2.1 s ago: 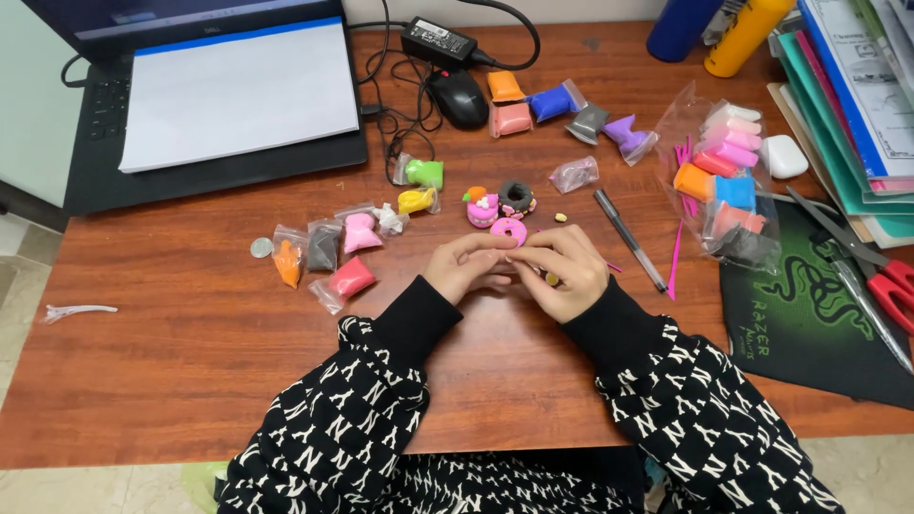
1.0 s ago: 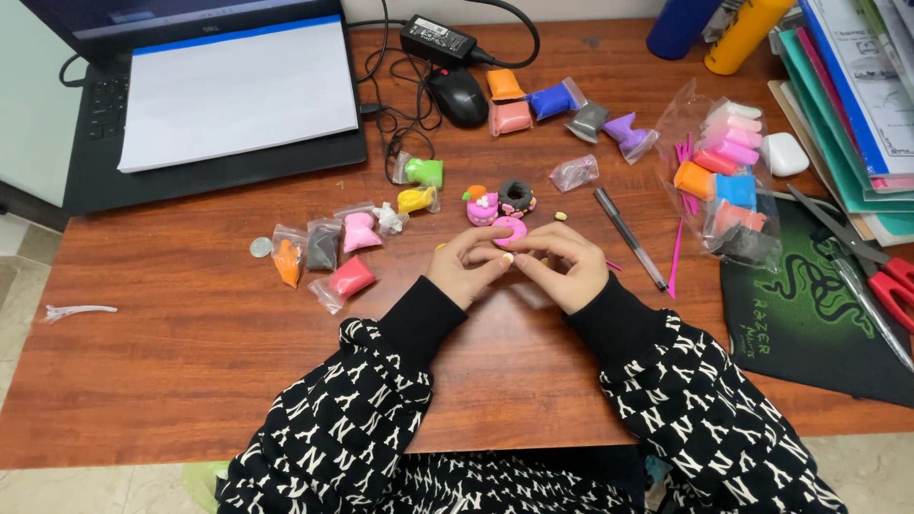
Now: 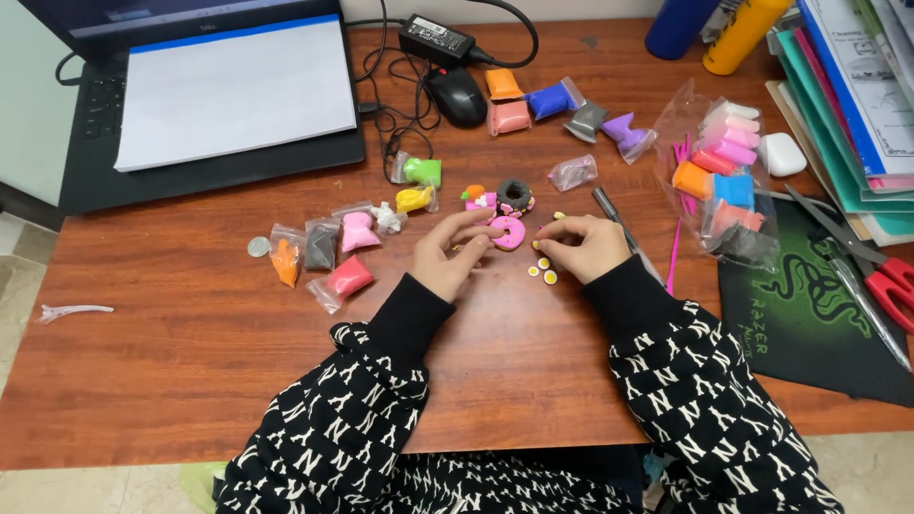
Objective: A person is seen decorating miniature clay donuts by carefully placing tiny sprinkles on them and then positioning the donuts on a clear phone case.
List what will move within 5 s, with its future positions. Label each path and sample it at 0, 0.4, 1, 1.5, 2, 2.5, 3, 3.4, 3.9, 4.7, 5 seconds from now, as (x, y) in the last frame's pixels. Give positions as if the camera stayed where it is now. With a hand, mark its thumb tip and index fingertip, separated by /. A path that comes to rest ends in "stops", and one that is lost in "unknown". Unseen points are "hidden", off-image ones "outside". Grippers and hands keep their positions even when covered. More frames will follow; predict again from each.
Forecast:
larger white and yellow clay disc: (550, 277) (550, 277) (550, 275) (546, 276) (543, 245) (519, 256) stops
small yellow clay lump: (442, 245) (442, 245) (442, 245) (442, 245) (447, 248) (460, 250) stops
left hand: (485, 237)/(492, 208) (470, 229)/(478, 209) (460, 240)/(460, 234) (460, 240)/(459, 234) (446, 257)/(445, 243) (467, 260)/(461, 244) (328, 213)/(329, 203) (303, 247)/(307, 241) (375, 268)/(372, 264) (313, 238)/(274, 200) (455, 227)/(461, 197)
right hand: (542, 245)/(541, 233) (561, 225)/(558, 215) (554, 283)/(553, 262) (549, 285)/(552, 269) (548, 248)/(550, 238) (522, 262)/(526, 250) (535, 247)/(530, 244) (533, 251)/(529, 247) (535, 252)/(531, 248) (539, 246)/(534, 244) (582, 202)/(581, 190)

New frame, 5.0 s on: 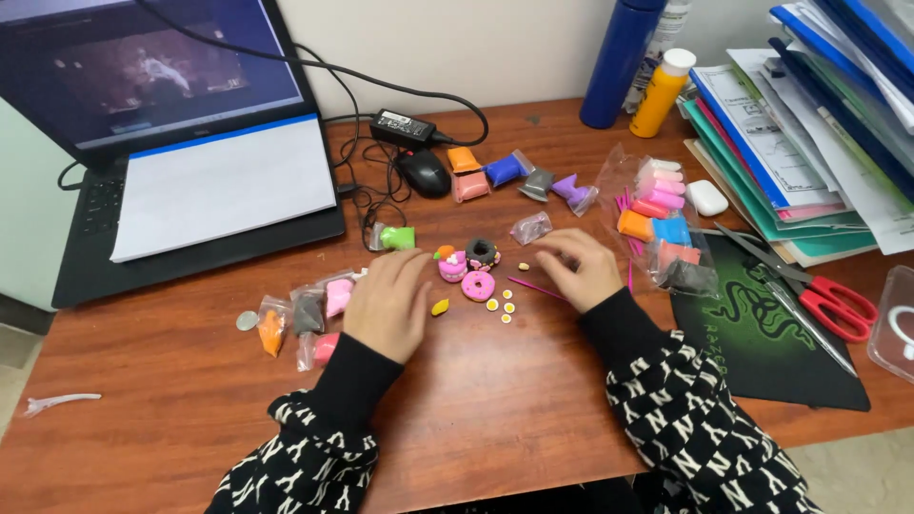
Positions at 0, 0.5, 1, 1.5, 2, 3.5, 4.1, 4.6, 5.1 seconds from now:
bag of light blue clay: (670, 230) (670, 230) (670, 230) (670, 230) (670, 230) (521, 288) (494, 298) (480, 288) (491, 294)
left hand: (427, 282)/(429, 255) (433, 289)/(446, 272) (428, 287)/(441, 271) (433, 289)/(447, 273) (437, 291)/(452, 275) (496, 295)/(500, 279) (496, 311)/(489, 317) (500, 310)/(494, 317) (500, 315)/(497, 331)
right hand: (538, 251)/(535, 241) (514, 195)/(506, 181) (481, 194)/(468, 172) (657, 206)/(647, 201) (663, 219)/(663, 211) (515, 311)/(497, 260) (509, 310)/(478, 268) (490, 311)/(494, 312) (503, 305)/(505, 317)

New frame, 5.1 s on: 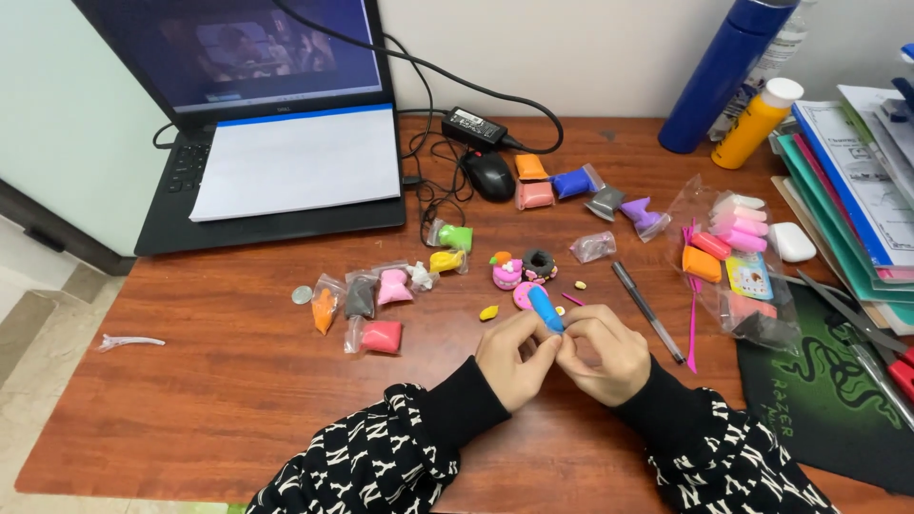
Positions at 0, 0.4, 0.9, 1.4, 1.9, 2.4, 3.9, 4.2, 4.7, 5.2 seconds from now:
bag of light blue clay: (546, 310) (563, 305) (548, 320) (552, 327) (573, 373) (570, 323) (570, 337) (555, 335) (532, 338) (528, 338)
left hand: (558, 335)/(552, 350) (572, 337)/(560, 318) (544, 331)/(543, 288) (552, 335)/(566, 326) (561, 370)/(582, 396) (544, 319)/(563, 324) (563, 343)/(588, 344) (561, 336)/(573, 325) (553, 333)/(555, 333) (550, 330)/(542, 343)
right hand: (564, 325)/(564, 337) (589, 307)/(592, 315) (576, 314)/(578, 322) (534, 354)/(526, 304) (592, 389)/(533, 367) (558, 330)/(564, 315) (563, 327)/(552, 323) (548, 340)/(547, 295) (553, 349)/(549, 319) (552, 348)/(550, 319)

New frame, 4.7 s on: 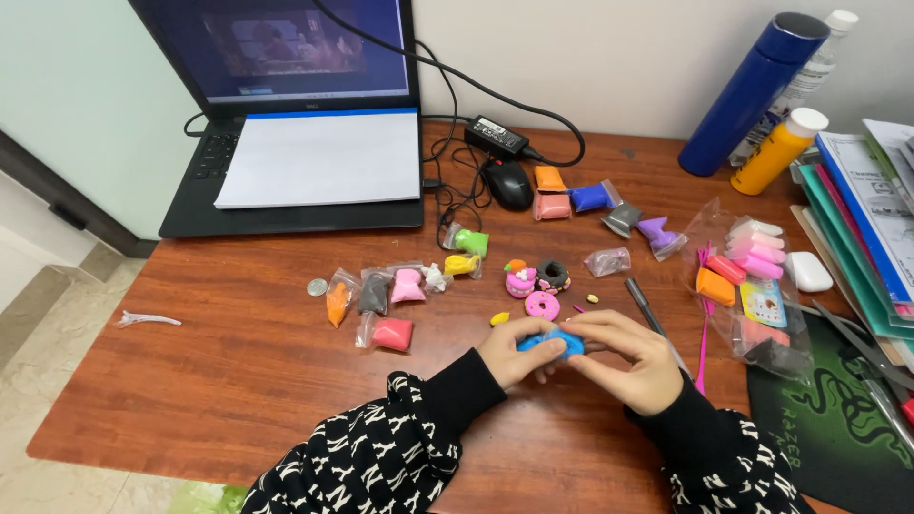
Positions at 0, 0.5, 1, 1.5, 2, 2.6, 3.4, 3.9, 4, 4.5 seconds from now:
bag of light blue clay: (548, 344) (546, 344) (545, 356) (464, 261) (465, 299) stops
piece of light blue clay: hidden hidden (584, 359) (630, 307) (598, 307) (563, 334) (571, 341) (565, 327) (573, 329) (580, 333)
left hand: (565, 344)/(566, 344) (563, 340)/(553, 353) (564, 355)/(557, 359) (463, 254)/(449, 263) (488, 276)/(459, 221) (561, 322)/(566, 310) (574, 347)/(582, 347) (571, 332)/(582, 330) (569, 335)/(586, 327) (572, 339)/(580, 315)
right hand: (565, 358)/(564, 329) (564, 358)/(564, 329) (576, 361)/(571, 356) (622, 306)/(622, 287) (606, 316)/(594, 284) (557, 348)/(562, 314) (584, 324)/(578, 347) (564, 339)/(569, 311) (567, 337)/(571, 315) (575, 329)/(573, 336)

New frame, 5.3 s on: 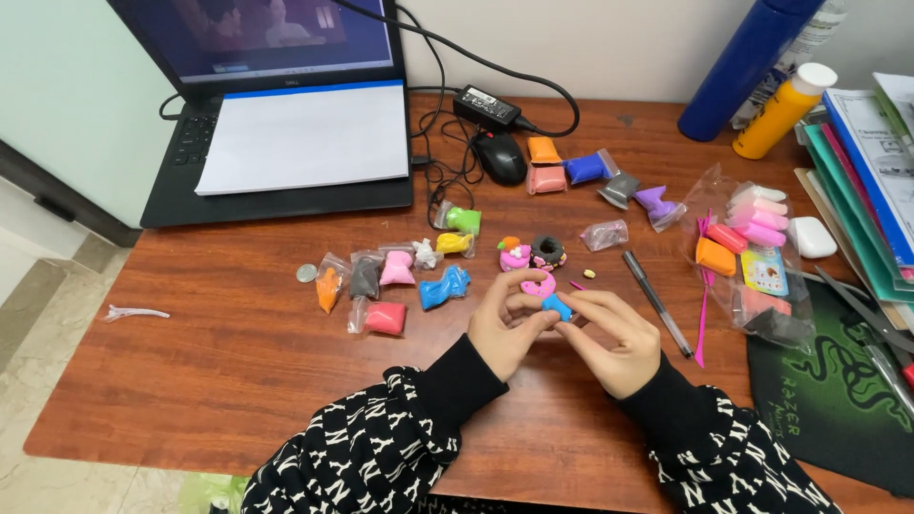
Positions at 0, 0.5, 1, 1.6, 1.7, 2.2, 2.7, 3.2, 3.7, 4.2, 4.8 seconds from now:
piece of light blue clay: (557, 307) (559, 312) (564, 319) (555, 310) (557, 317) (565, 318) (566, 321) (569, 331) (577, 328) (567, 322) (570, 319)
left hand: (559, 315)/(547, 275) (557, 305)/(553, 302) (558, 314)/(560, 313) (547, 306)/(550, 294) (555, 314)/(554, 301) (563, 317)/(570, 299) (550, 322)/(573, 308) (564, 329)/(576, 316) (555, 345)/(589, 310) (559, 317)/(571, 289) (570, 338)/(581, 303)
right hand: (555, 318)/(558, 299) (566, 312)/(561, 317) (571, 308)/(564, 316) (580, 316)/(564, 313) (563, 329)/(570, 305) (589, 290)/(552, 292) (557, 324)/(551, 298) (591, 294)/(551, 298) (551, 325)/(541, 318) (583, 290)/(541, 310) (545, 318)/(530, 319)

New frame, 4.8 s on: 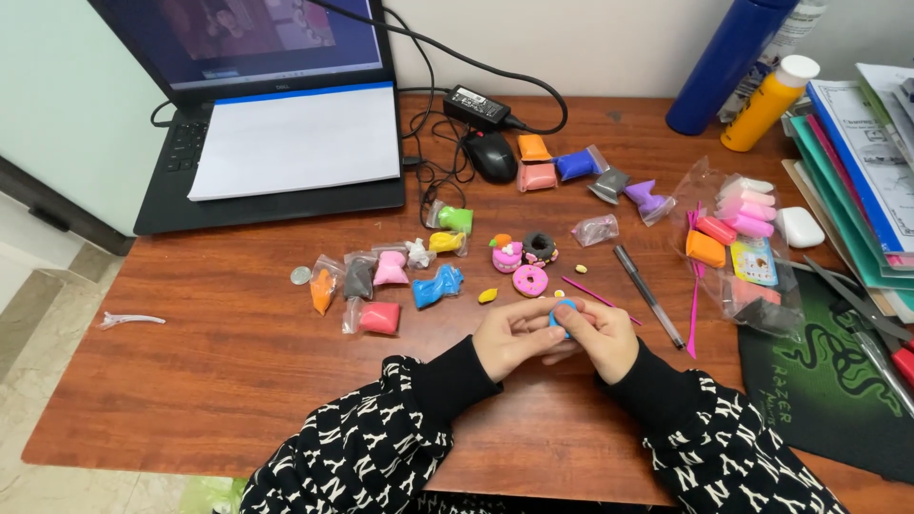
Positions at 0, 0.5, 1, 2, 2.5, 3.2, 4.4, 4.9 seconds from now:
piece of light blue clay: (563, 313) (556, 321) (554, 320) (544, 313) (553, 309) (563, 315) (548, 297) (549, 315)
left hand: (564, 331)/(574, 297) (550, 327)/(571, 283) (563, 318)/(579, 293) (542, 297)/(544, 285) (544, 306)/(538, 280) (549, 311)/(548, 304) (547, 307)/(545, 282) (530, 274)/(562, 271)
right hand: (538, 312)/(523, 314) (540, 327)/(527, 299) (542, 311)/(522, 302) (544, 326)/(547, 312) (543, 324)/(550, 281) (553, 321)/(554, 314) (550, 312)/(554, 278) (542, 319)/(543, 304)

